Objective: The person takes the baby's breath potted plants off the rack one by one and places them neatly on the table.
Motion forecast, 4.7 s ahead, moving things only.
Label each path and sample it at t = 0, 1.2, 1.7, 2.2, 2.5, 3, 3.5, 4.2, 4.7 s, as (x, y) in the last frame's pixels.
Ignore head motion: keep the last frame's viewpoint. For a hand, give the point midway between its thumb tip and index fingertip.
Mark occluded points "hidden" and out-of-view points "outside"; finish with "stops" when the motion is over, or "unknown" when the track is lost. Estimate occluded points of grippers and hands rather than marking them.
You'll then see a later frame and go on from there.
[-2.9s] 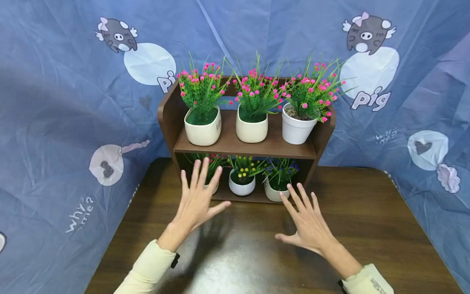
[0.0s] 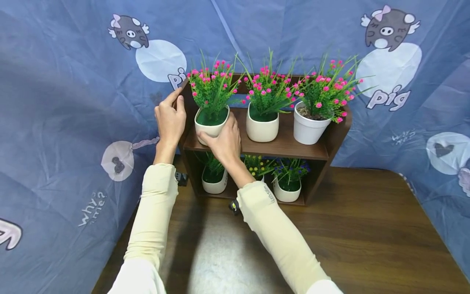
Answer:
pink flowers in cream square pot: (211, 113) (229, 142) (252, 171) (290, 199) (321, 208) (342, 202) (328, 192) stops
right hand: (214, 121) (232, 151) (253, 179) (285, 207) (314, 214) (335, 206) (321, 192) (319, 201) (283, 158)

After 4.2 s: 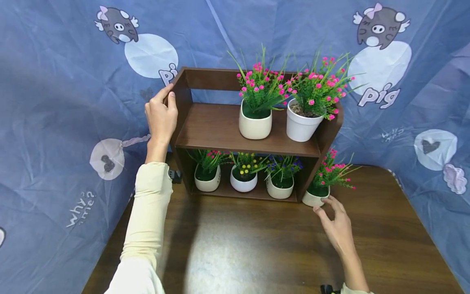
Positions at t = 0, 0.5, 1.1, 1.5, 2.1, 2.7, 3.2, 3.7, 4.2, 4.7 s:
pink flowers in cream square pot: (256, 109) (256, 109) (256, 109) (256, 107) (259, 128) (272, 160) (300, 190) (329, 217) (349, 226) (359, 213)
right hand: (311, 198) (276, 155) (256, 119) (253, 119) (256, 139) (266, 171) (293, 201) (319, 227) (337, 232) (348, 218)

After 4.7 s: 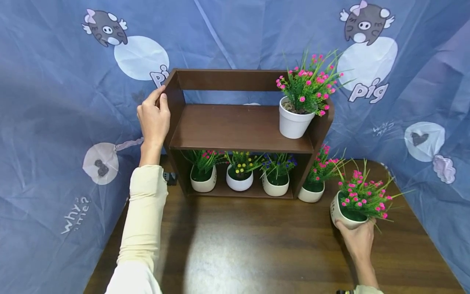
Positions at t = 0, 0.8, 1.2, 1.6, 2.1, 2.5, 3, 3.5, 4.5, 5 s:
pink flowers in cream square pot: (353, 207) (347, 187) (343, 185) (341, 185) stops
right hand: (344, 213) (338, 194) (334, 190) (330, 193) (343, 195) (349, 203) (349, 205) (328, 194) (291, 131) (293, 123)

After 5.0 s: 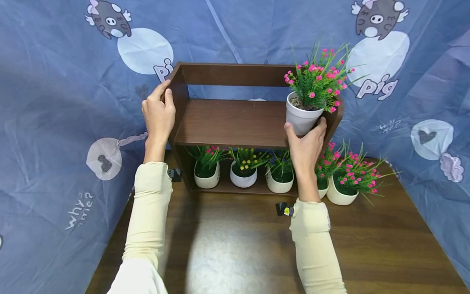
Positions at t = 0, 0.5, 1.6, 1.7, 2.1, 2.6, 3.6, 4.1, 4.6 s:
pink flowers in white tapered pot: (307, 103) (303, 101) (295, 108) (295, 107) (295, 117) (293, 143) (303, 212) (344, 231) (385, 240)
right hand: (300, 120) (298, 117) (288, 121) (288, 122) (289, 132) (288, 155) (304, 216) (338, 235) (370, 235)

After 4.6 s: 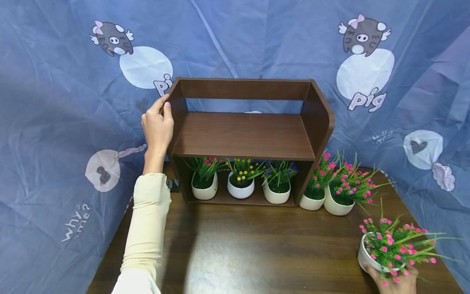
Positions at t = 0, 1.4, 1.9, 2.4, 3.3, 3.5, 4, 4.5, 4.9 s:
pink flowers in white tapered pot: (383, 251) (380, 212) (372, 208) (372, 209) (371, 209) (374, 205) (374, 200) stops
right hand: (367, 246) (370, 214) (360, 208) (361, 222) (355, 221) (359, 217) (355, 214) (294, 206) (281, 199)

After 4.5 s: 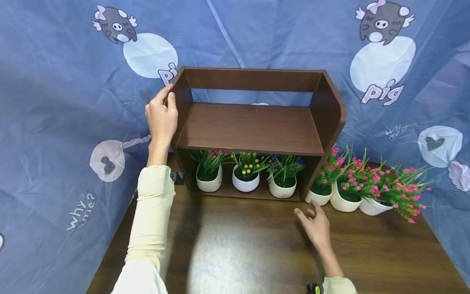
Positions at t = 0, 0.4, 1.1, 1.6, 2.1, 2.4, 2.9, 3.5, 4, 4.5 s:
purple flowers in cream pot: (283, 179) (283, 179) (284, 179) (283, 181) (283, 191) (285, 201) (303, 216) (320, 217) stops
right hand: (299, 201) (286, 194) (283, 181) (280, 184) (280, 196) (283, 205) (300, 222) (316, 221) (317, 221) (319, 234)

